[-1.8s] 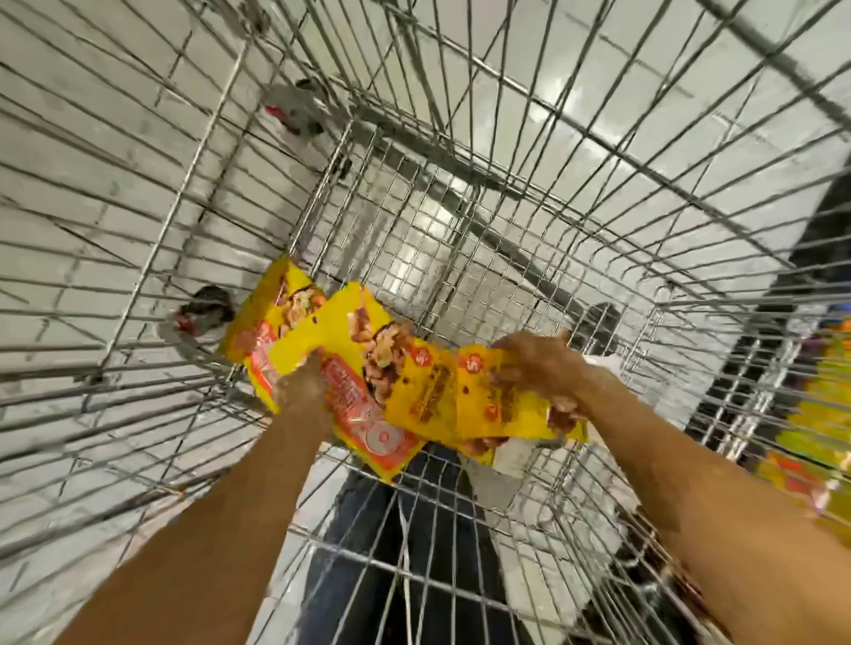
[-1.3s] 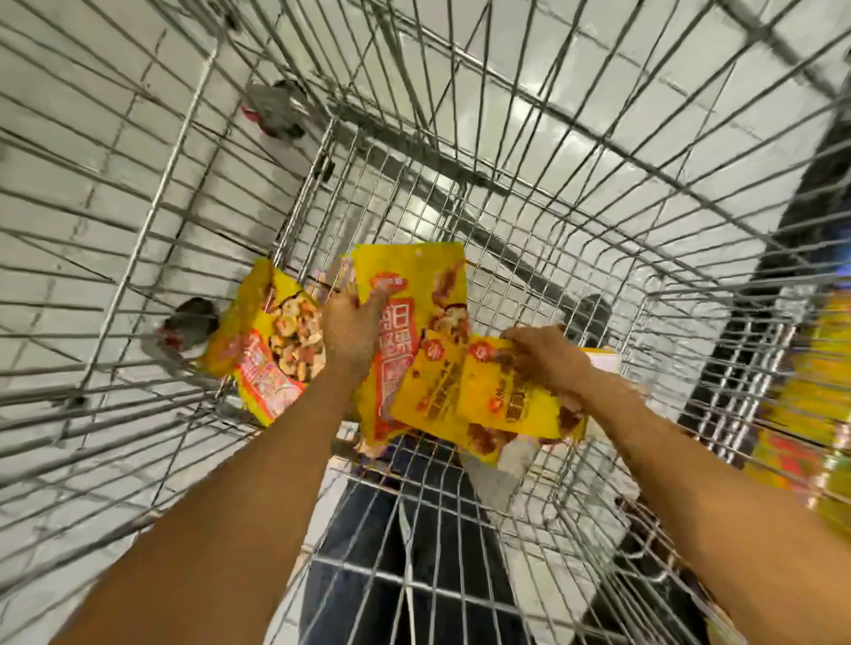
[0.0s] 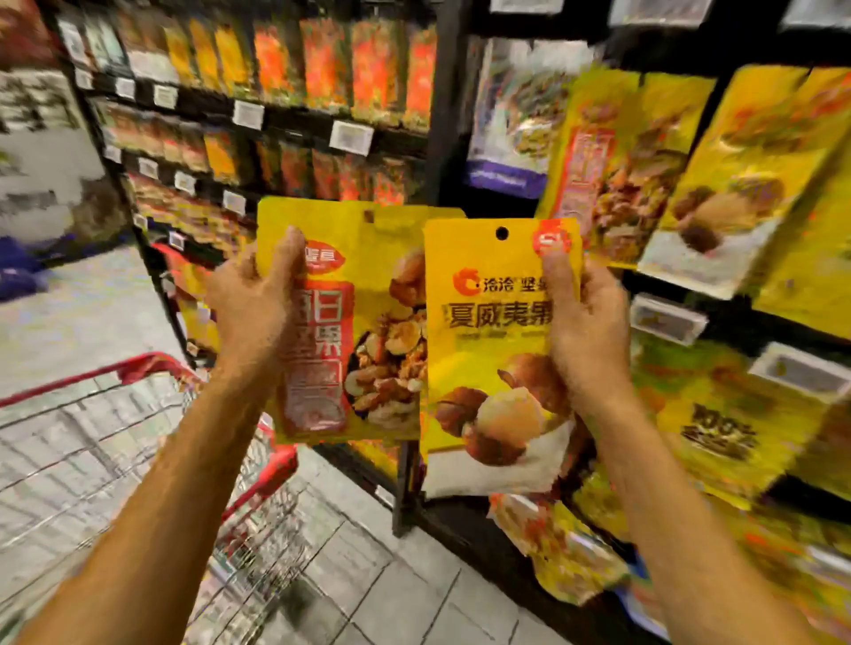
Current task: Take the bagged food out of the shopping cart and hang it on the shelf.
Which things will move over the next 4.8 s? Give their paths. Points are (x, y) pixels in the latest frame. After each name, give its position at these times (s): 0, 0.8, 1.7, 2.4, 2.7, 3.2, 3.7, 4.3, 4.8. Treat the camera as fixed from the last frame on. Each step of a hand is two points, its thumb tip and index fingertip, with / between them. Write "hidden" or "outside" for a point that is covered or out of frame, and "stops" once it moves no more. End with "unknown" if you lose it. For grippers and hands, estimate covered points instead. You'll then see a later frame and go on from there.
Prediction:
yellow mixed nuts bag with red label: (356, 319) (614, 169) (626, 162) stops
yellow macadamia bag: (500, 356) (725, 224) (800, 210) (781, 166) (774, 165) (763, 169) (780, 150) stops
left hand: (312, 225)/(326, 259) (606, 73)/(604, 96) (776, 153)/(775, 182) (760, 88)/(754, 122) (756, 93)/(748, 126) (747, 119)/(742, 138) (571, 275)/(579, 277) (22, 607)/(39, 595) unknown
right hand: (566, 252)/(543, 278) (820, 127)/(781, 147) outside outside/(847, 101) outside/(847, 103) outside/(840, 121) (667, 295)/(668, 284) (150, 500)/(128, 515) outside

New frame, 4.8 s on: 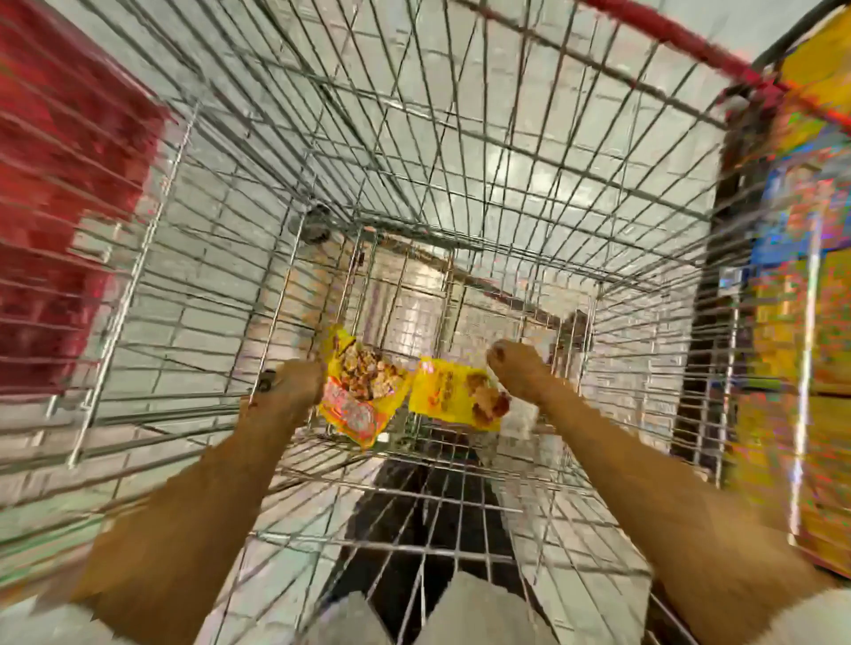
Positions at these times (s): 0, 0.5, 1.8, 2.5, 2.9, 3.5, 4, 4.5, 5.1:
yellow macadamia bag: (465, 396) (483, 421) hidden hidden hidden hidden hidden hidden hidden
right hand: (485, 359)/(491, 367) (439, 396)/(454, 385) unknown

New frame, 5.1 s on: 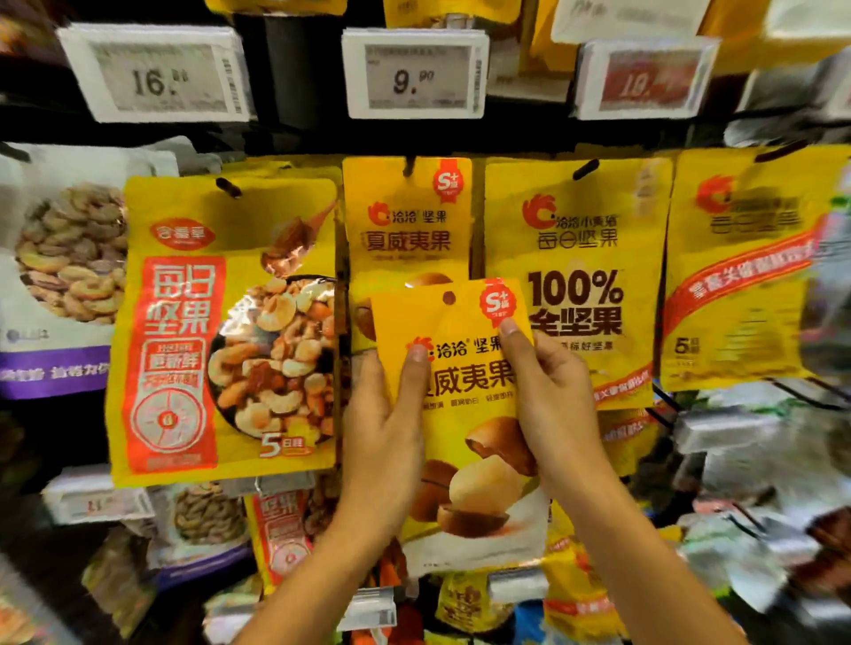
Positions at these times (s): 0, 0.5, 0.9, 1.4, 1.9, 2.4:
yellow macadamia bag: (463, 423) (420, 293) (417, 300) (425, 282) stops
left hand: (416, 346)/(431, 335) (369, 179)/(386, 210) (375, 201)/(374, 205) (272, 341)/(245, 294) (116, 356)/(123, 322) (65, 370)/(13, 322)
right hand: (501, 319)/(471, 342) (462, 158)/(463, 217) (456, 178)/(451, 219) (393, 326)/(394, 290) (161, 332)/(163, 300) (195, 336)/(194, 305)

